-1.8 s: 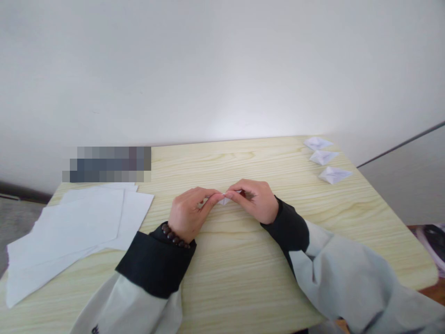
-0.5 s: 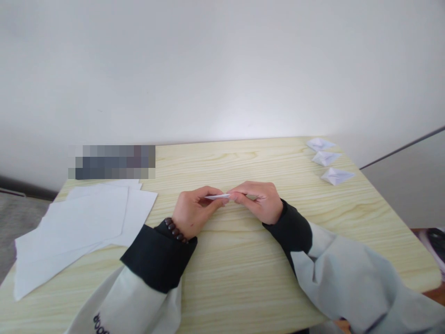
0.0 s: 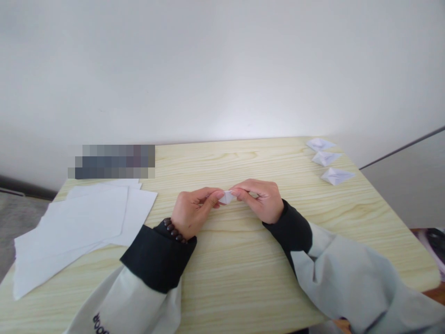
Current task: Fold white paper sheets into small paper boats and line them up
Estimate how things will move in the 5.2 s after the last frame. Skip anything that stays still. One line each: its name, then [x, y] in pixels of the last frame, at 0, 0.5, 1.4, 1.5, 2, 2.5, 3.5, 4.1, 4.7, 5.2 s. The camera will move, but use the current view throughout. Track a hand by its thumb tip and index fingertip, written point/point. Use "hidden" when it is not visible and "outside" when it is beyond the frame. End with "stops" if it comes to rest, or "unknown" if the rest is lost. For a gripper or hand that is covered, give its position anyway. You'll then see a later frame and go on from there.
white folded paper boat: [226, 197] [225, 196] [221, 186] [221, 195] [223, 197] [225, 196] [227, 192] [224, 190] stops
left hand: [224, 193]/[226, 197] [230, 201]/[226, 198] [223, 186]/[223, 185] [223, 187]/[219, 186] [226, 192]/[218, 192] [227, 194]/[220, 196] [225, 197]/[223, 186] [220, 193]/[225, 181] [220, 193]/[222, 178] [225, 191]/[222, 184]
right hand: [235, 193]/[229, 195] [233, 196]/[227, 197] [235, 197]/[226, 192] [235, 197]/[226, 192] [226, 206]/[228, 196] [230, 201]/[227, 193] [233, 193]/[230, 193] [234, 195]/[226, 190] [239, 192]/[226, 191] [235, 194]/[230, 188]

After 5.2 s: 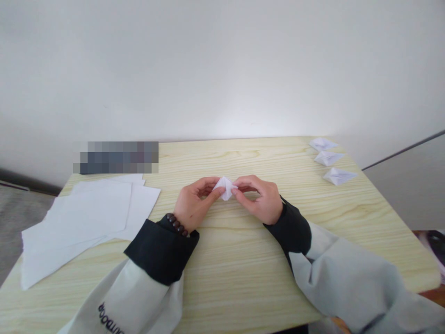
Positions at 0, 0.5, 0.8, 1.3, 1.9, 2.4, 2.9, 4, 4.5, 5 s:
white folded paper boat: [225, 187] [225, 192] [224, 188] [223, 187] [227, 186] [231, 195] [230, 193] [228, 198] [226, 191] [224, 189]
left hand: [227, 189]/[224, 182] [226, 188]/[223, 186] [230, 192]/[226, 185] [231, 194]/[228, 191] [228, 189]/[226, 185] [230, 194]/[230, 192] [233, 199]/[230, 199] [229, 190]/[227, 192] [230, 196]/[228, 191] [233, 197]/[228, 196]
right hand: [237, 192]/[232, 186] [233, 193]/[232, 191] [233, 191]/[235, 189] [233, 189]/[234, 188] [234, 187]/[233, 183] [235, 188]/[234, 191] [235, 189]/[232, 190] [232, 193]/[230, 196] [233, 190]/[230, 192] [232, 191]/[231, 191]

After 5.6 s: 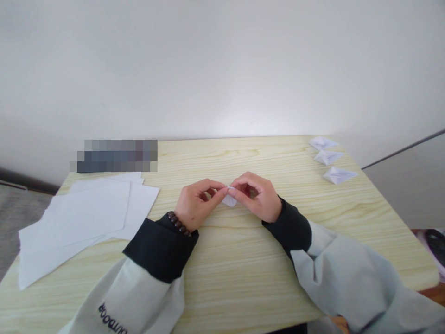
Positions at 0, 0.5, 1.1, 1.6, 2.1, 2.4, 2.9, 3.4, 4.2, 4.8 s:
white folded paper boat: [230, 198] [229, 194] [226, 179] [226, 186] [225, 190] [226, 188] [228, 186] [228, 181] [224, 190] [227, 192]
left hand: [228, 190]/[227, 191] [224, 186]/[224, 187] [211, 174]/[208, 175] [224, 195]/[223, 188] [221, 192]/[224, 188] [220, 191]/[222, 188] [224, 193]/[220, 189] [220, 186]/[217, 183] [227, 197]/[224, 186] [223, 194]/[222, 188]
right hand: [231, 192]/[231, 192] [235, 187]/[235, 190] [246, 176]/[243, 176] [241, 180]/[238, 181] [235, 187]/[231, 187] [237, 184]/[234, 185] [241, 178]/[240, 180] [243, 179]/[243, 177] [231, 195]/[237, 193] [232, 192]/[234, 186]

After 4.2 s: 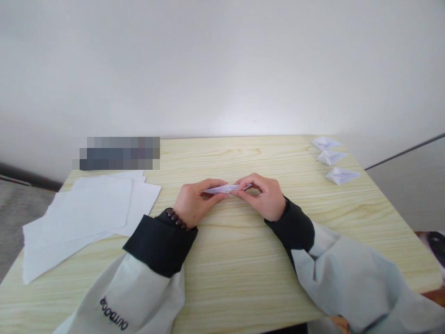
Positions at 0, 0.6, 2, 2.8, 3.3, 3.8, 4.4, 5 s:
left hand: [229, 196]/[227, 185] [225, 193]/[224, 187] [228, 196]/[231, 194] [228, 195]/[226, 194] [227, 196]/[227, 195] [227, 190]/[227, 191] [228, 195]/[227, 191] [227, 192]/[231, 191]
right hand: [233, 193]/[239, 192] [235, 190]/[236, 185] [237, 198]/[231, 197] [236, 193]/[234, 195] [236, 195]/[233, 195] [239, 189]/[234, 192] [236, 194]/[232, 192] [238, 193]/[231, 189]

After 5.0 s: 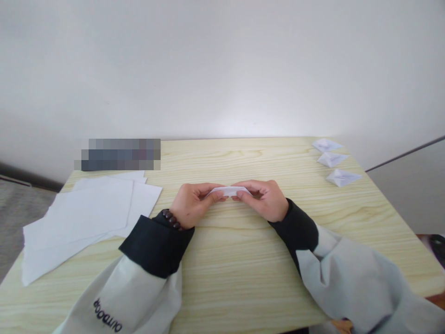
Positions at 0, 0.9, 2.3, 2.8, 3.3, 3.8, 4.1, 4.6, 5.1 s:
white folded paper boat: [231, 191] [229, 188] [228, 198] [227, 198] [229, 201] [231, 198] [231, 199] [230, 198] [229, 196]
left hand: [227, 193]/[231, 192] [227, 195]/[230, 183] [228, 200]/[233, 195] [226, 202]/[231, 196] [224, 199]/[227, 195] [227, 200]/[227, 195] stops
right hand: [238, 194]/[231, 190] [235, 196]/[230, 186] [238, 199]/[234, 198] [232, 201]/[233, 199] [233, 201]/[232, 199] [231, 201]/[229, 197] [232, 202]/[230, 198] [232, 201]/[228, 194] [231, 201]/[229, 194]

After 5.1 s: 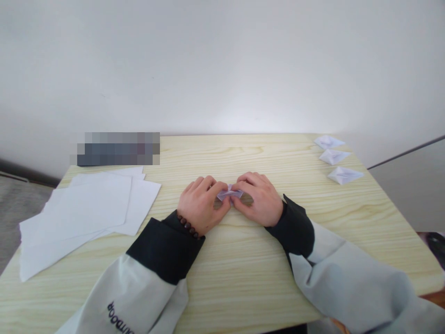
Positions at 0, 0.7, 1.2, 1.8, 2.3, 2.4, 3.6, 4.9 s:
right hand: [232, 198]/[230, 191] [237, 197]/[237, 190] [236, 195]/[239, 187] [238, 194]/[242, 192] [239, 191]/[238, 190] [238, 192]/[237, 191] [238, 195]/[231, 193] [237, 194]/[233, 186]

